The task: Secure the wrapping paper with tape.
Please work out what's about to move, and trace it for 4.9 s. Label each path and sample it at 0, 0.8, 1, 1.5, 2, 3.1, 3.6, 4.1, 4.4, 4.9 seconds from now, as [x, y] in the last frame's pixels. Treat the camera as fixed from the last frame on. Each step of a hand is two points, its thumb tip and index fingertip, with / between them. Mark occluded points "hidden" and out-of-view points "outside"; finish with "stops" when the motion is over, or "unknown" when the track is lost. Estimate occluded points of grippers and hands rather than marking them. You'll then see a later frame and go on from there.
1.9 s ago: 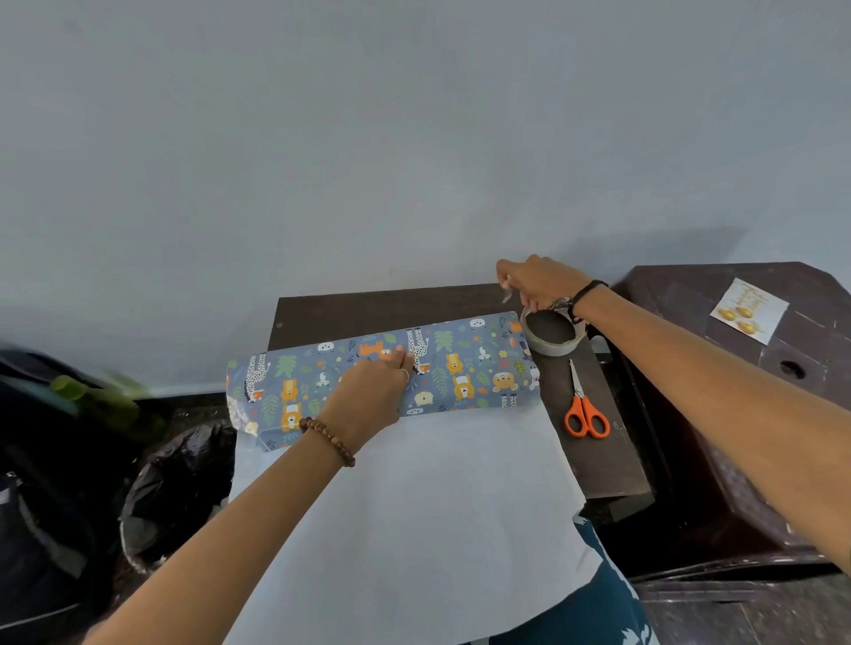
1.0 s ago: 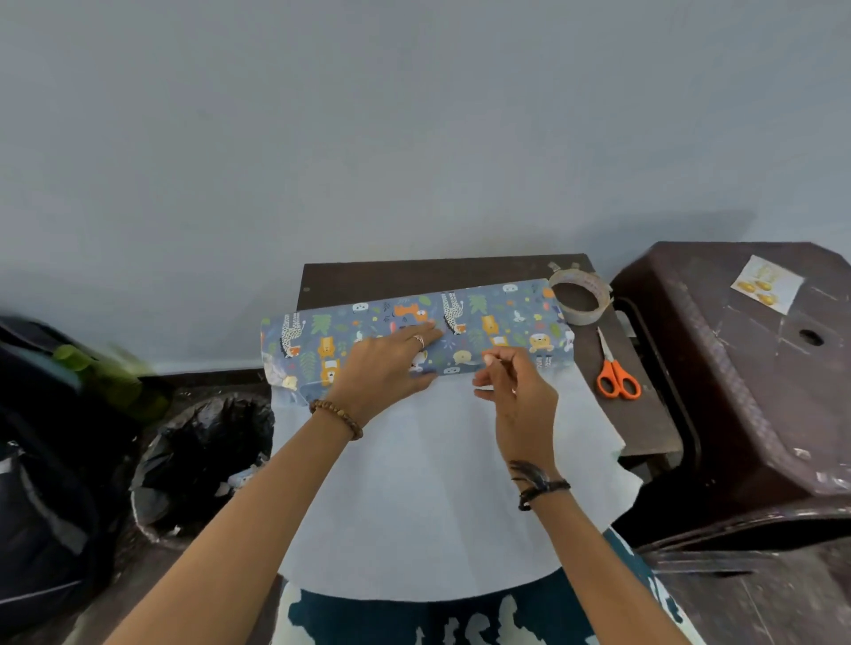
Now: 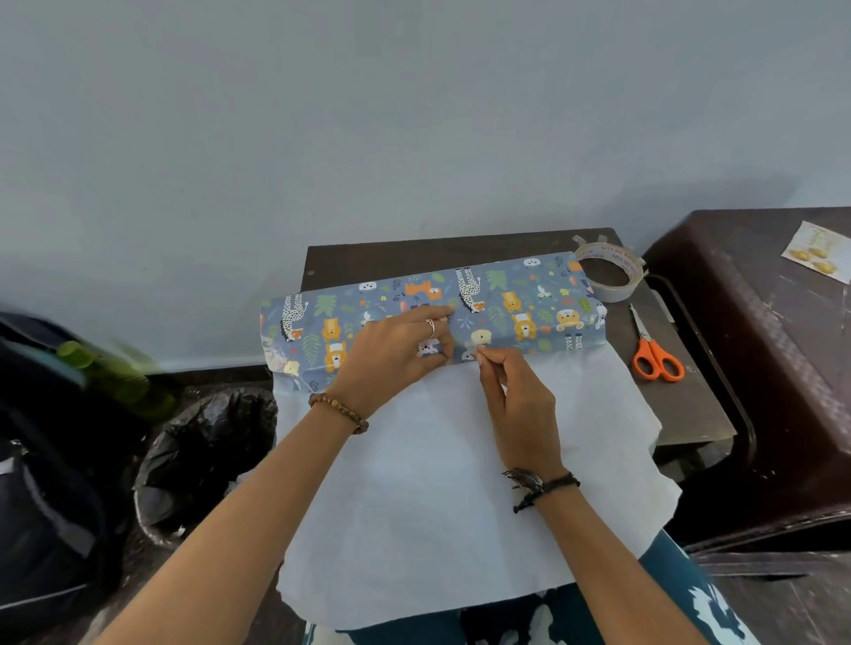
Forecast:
small piece of clear tape: [471, 351] [465, 357] [464, 357] [463, 359] [455, 360] hidden hidden hidden hidden hidden
left hand: [447, 353]/[443, 358] [447, 338]/[439, 347] [452, 325]/[446, 347] [443, 342]/[423, 351] [444, 337]/[439, 341] [455, 342]/[449, 329] [448, 338]/[446, 340] [439, 356]/[446, 303] [425, 355]/[441, 307] [435, 411]/[443, 335]
right hand: [480, 358]/[480, 356] [480, 366]/[476, 361] [485, 369]/[476, 362] [486, 361]/[475, 359] [465, 376]/[466, 368] [466, 387]/[464, 377] [454, 361]/[476, 366] [467, 344]/[473, 308] [529, 332]/[495, 295] [500, 571]/[469, 457]

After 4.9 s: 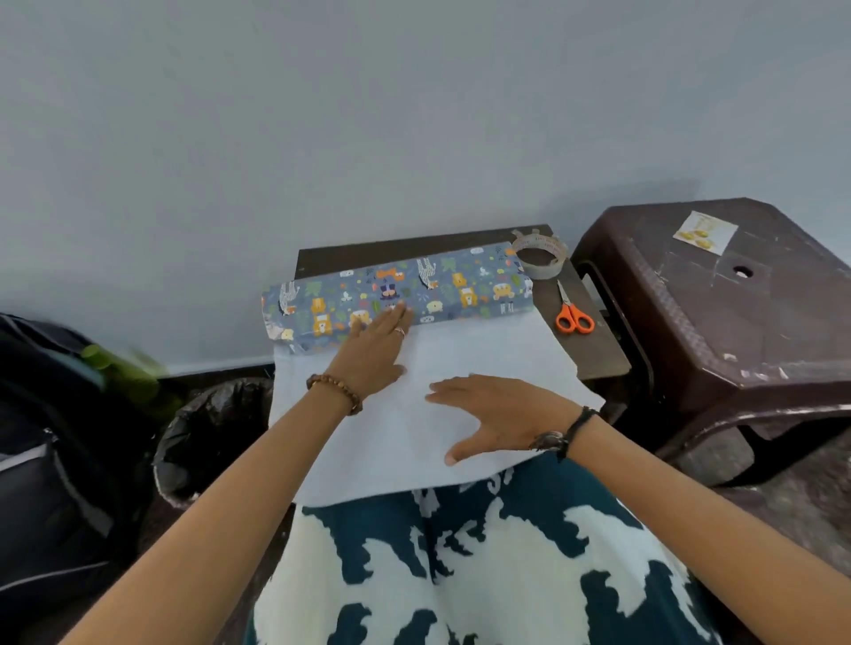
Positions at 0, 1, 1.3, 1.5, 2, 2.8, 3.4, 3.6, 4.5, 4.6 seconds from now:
box in blue animal-print wrapping paper: [399, 297] [422, 304] [398, 273] [394, 286] [398, 285] [409, 321] [418, 329] stops
left hand: [401, 362]/[405, 304] [396, 288]/[382, 293] [342, 217]/[329, 219] [340, 225]/[337, 232] [379, 287]/[377, 256] [449, 299]/[390, 267] [450, 324]/[408, 273] [449, 326]/[409, 275] [449, 327]/[431, 279] [441, 301]/[414, 264]
right hand: [442, 454]/[423, 385] [481, 258]/[493, 266] [442, 222]/[441, 222] [418, 282]/[416, 267] [417, 315]/[411, 262] [446, 336]/[442, 315] [516, 289]/[517, 289] [529, 290]/[534, 291] [484, 302]/[493, 305] [458, 314]/[472, 312]

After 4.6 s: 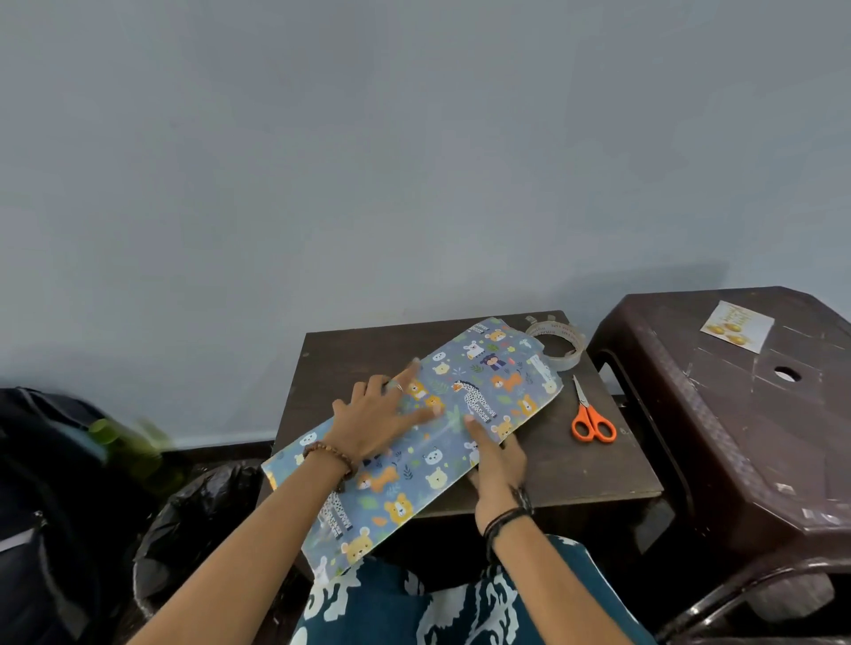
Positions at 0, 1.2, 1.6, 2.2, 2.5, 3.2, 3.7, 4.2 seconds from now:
box in blue animal-print wrapping paper: [414, 436] [415, 401] [410, 414] [402, 418] [400, 422] stops
left hand: [440, 405]/[416, 358] [352, 355]/[390, 342] [343, 429]/[275, 416] [369, 459]/[403, 413] [356, 491]/[378, 461] [316, 467]/[320, 446] [283, 453]/[283, 427] [368, 434]/[366, 414]
right hand: [460, 417]/[478, 411] [401, 402]/[376, 335] [423, 438]/[363, 407] [514, 485]/[454, 422] [521, 452]/[479, 408] [410, 456]/[412, 437] [413, 429]/[423, 429] [414, 429]/[421, 428]

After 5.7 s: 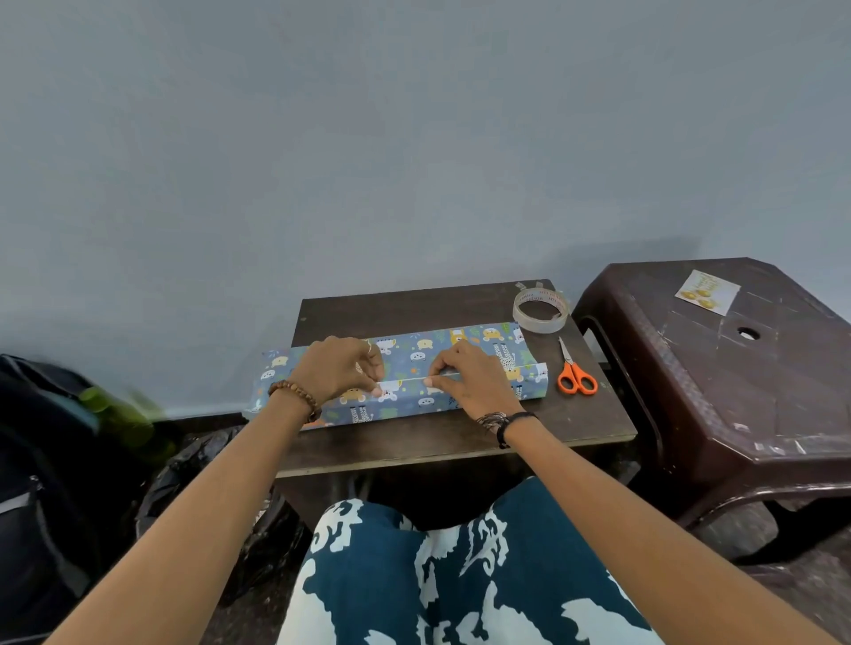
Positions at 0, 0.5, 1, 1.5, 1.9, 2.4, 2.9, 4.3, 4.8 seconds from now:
small piece of clear tape: [520, 286] [520, 286] [520, 286] [520, 286] [520, 286] [520, 286] [520, 284] [506, 264] [453, 291]
left hand: [380, 390]/[378, 378] [335, 399]/[344, 384] [314, 374]/[325, 371] [398, 377]/[389, 379] [405, 378]/[427, 381] [411, 385]/[424, 387] [406, 385]/[424, 377] [406, 386]/[418, 381] [404, 386]/[408, 376]
right hand: [424, 378]/[431, 380] [422, 380]/[432, 376] [420, 380]/[432, 375] [424, 375]/[435, 368] [435, 366]/[435, 358] [542, 275]/[538, 277] [523, 282]/[529, 285] [509, 264]/[507, 267] [458, 283]/[453, 291]

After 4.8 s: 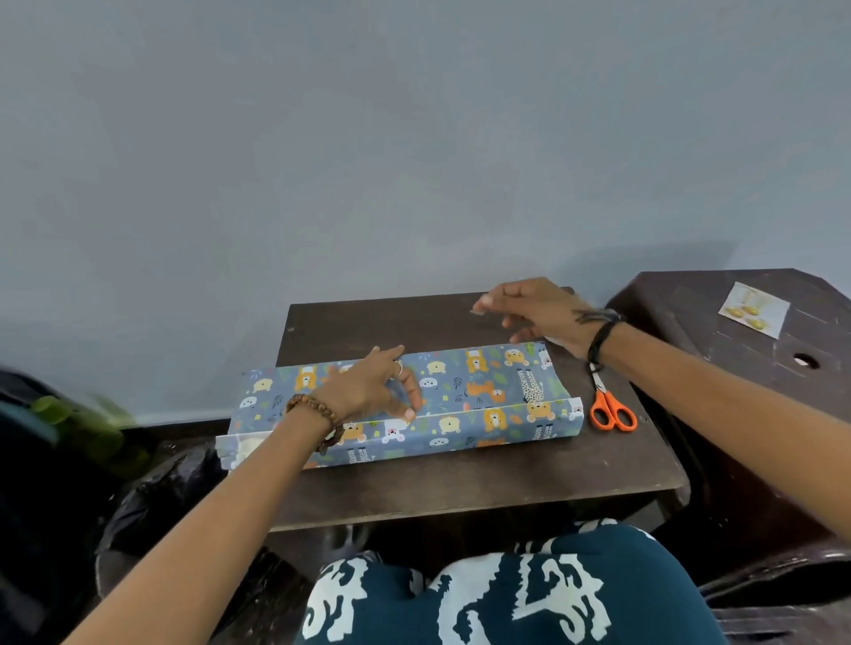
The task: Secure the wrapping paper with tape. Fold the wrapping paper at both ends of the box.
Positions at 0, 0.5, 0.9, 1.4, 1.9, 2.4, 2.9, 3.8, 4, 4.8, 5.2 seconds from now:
box in blue animal-print wrapping paper: [406, 403] [404, 407] [403, 408] [403, 407] [404, 407] [407, 406] [442, 387] [454, 393] [452, 388] [453, 382] [457, 374]
small piece of clear tape: [476, 310] [426, 405] [412, 414] [413, 416] hidden hidden hidden hidden hidden hidden hidden
left hand: [412, 422]/[419, 411] [415, 418]/[418, 410] [414, 415]/[406, 404] [414, 414]/[412, 408] [421, 427]/[419, 389] [430, 417]/[432, 382] [435, 429]/[422, 412] [410, 485]/[421, 447] [417, 476]/[414, 448] [426, 474]/[431, 464] [443, 468]/[445, 422]
right hand: [480, 299]/[473, 308] [432, 391]/[434, 395] [421, 406]/[433, 416] [423, 454]/[430, 419] [453, 443]/[424, 409] [485, 441]/[450, 340] [440, 427]/[481, 387] [511, 477]/[495, 438] [493, 473]/[489, 430] [505, 470]/[495, 467] [478, 480]/[490, 453]

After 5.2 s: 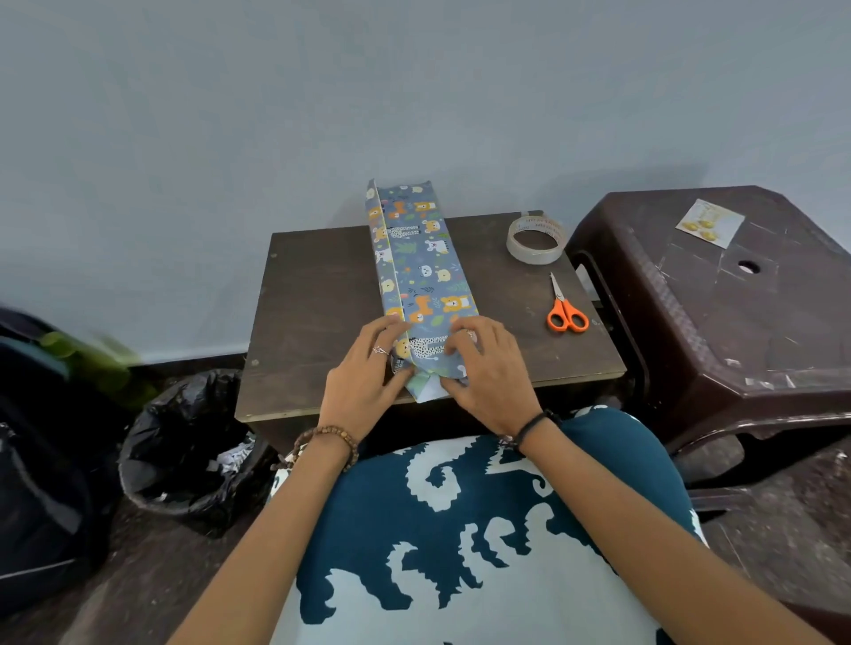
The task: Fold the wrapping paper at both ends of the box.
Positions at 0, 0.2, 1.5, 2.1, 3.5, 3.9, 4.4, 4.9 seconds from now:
left hand: [411, 362]/[412, 321] [409, 360]/[410, 331] [409, 362]/[409, 335] [397, 357]/[405, 334] [410, 353]/[412, 354] [418, 360]/[413, 355] [398, 364]/[412, 351] [423, 383]/[410, 356]
right hand: [443, 372]/[452, 347] [446, 357]/[448, 347] [485, 347]/[463, 321] [469, 342]/[461, 317] [477, 334]/[464, 340] [463, 345]/[466, 339] [474, 329]/[469, 341] [469, 364]/[461, 342]

